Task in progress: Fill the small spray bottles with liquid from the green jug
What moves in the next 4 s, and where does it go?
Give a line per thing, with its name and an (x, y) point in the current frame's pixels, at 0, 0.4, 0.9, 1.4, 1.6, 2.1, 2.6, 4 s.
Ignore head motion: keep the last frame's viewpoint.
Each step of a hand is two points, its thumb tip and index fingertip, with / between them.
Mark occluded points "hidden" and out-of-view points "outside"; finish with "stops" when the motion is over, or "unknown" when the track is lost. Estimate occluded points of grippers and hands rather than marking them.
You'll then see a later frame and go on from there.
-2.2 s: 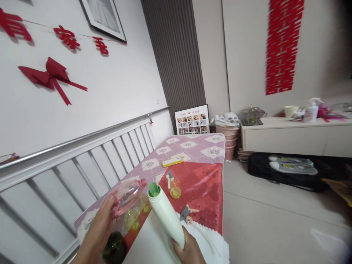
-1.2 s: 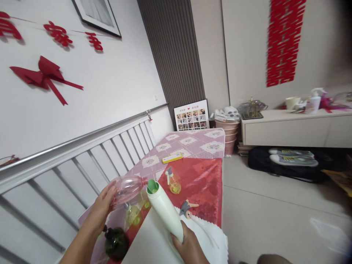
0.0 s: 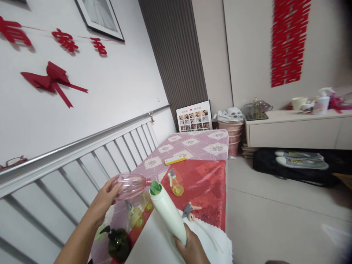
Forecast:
left hand: (123, 180)/(120, 176) (123, 180)/(120, 176) (123, 179)/(119, 175) (123, 179)/(120, 175) (124, 178)/(120, 174) (124, 178)/(120, 174) (125, 178)/(121, 173) (126, 175)/(121, 169)

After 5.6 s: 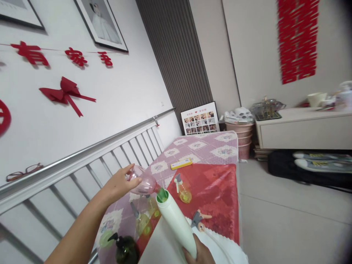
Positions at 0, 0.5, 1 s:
clear pink spray bottle: (142, 181) (145, 180) (126, 220)
left hand: (141, 175)/(133, 163) (145, 178)/(137, 161) (110, 224)/(122, 213)

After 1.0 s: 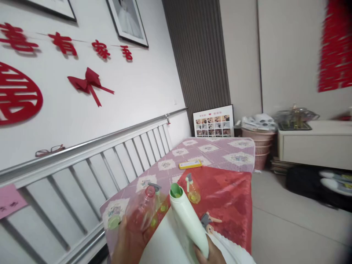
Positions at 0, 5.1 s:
grey and pink trigger spray head: (208, 221) (160, 241)
right hand: (195, 244)/(193, 233) (157, 260)/(158, 254)

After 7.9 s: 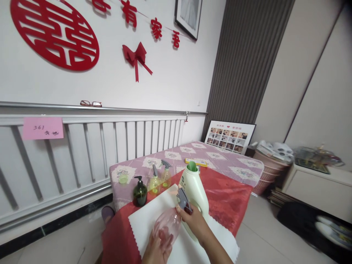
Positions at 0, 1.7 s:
grey and pink trigger spray head: (183, 200) (171, 192)
left hand: (154, 233)/(159, 225) (165, 240)/(159, 224)
right hand: (177, 205)/(177, 206) (166, 206)/(166, 200)

